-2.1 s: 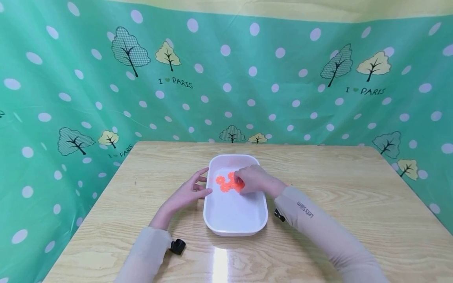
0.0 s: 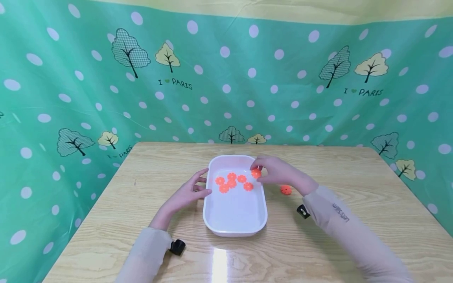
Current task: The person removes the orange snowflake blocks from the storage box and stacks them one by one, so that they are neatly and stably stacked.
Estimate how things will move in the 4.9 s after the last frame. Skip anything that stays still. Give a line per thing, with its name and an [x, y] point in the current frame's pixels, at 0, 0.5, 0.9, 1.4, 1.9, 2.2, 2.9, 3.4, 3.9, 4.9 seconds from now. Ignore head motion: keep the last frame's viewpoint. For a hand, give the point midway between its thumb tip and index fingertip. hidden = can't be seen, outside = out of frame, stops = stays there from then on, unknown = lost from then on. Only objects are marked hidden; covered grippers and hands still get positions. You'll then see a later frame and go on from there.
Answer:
orange snowflake block: [256, 174] [265, 174] [276, 180] [285, 186] [285, 188] stops
right hand: [252, 176] [261, 177] [273, 182] [281, 191] [283, 193] [283, 193] [280, 191] [268, 179] [252, 177] [244, 189]

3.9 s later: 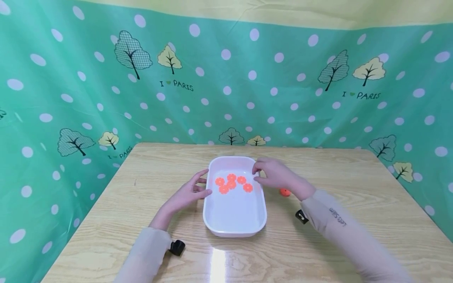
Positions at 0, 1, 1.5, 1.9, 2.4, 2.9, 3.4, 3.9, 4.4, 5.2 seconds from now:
orange snowflake block: [248, 188] [248, 188] [245, 187] [245, 186] [244, 186] [246, 183] [252, 176] [262, 174] [274, 178] [285, 186]
right hand: [252, 178] [244, 190] [245, 190] [244, 191] [240, 189] [242, 186] [248, 180] [256, 177] [270, 180] [280, 191]

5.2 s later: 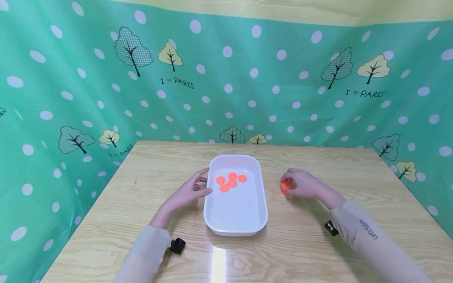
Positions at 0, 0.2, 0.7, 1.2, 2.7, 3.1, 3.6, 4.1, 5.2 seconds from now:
right hand: [282, 190] [283, 191] [282, 193] [282, 193] [259, 174] [247, 177] [236, 181] [229, 186] [233, 190]

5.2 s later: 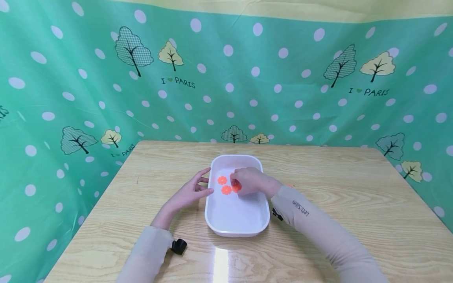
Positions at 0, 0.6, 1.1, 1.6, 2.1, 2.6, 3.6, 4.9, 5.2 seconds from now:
orange snowflake block: [236, 187] [236, 186] [243, 182] [252, 179] [263, 177] [277, 180] [288, 187] stops
right hand: [235, 190] [233, 189] [237, 185] [247, 182] [258, 179] [273, 182] [285, 192] [285, 189] [281, 183]

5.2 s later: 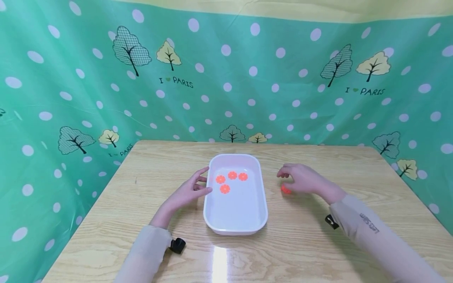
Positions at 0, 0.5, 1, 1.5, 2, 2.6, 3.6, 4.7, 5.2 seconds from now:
orange snowflake block: [224, 189] [224, 189] [224, 189] [224, 189] [225, 189] [227, 190] [231, 190] [262, 174] [278, 177]
right hand: [279, 182] [258, 175] [239, 181] [225, 191] [222, 194] [222, 196] [228, 193] [256, 178] [274, 180]

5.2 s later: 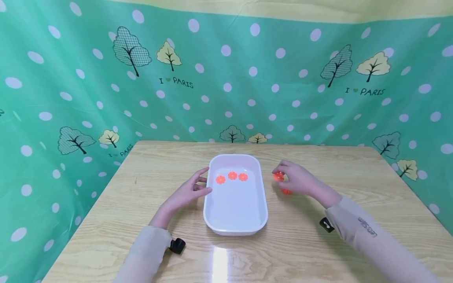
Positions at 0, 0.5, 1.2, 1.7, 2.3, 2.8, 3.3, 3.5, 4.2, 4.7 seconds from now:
orange snowflake block: [278, 177] [286, 184] [286, 187] stops
right hand: [274, 180] [282, 187] [283, 191] [283, 191] [283, 191] [283, 191] [283, 191] [282, 190] [263, 174] [246, 174]

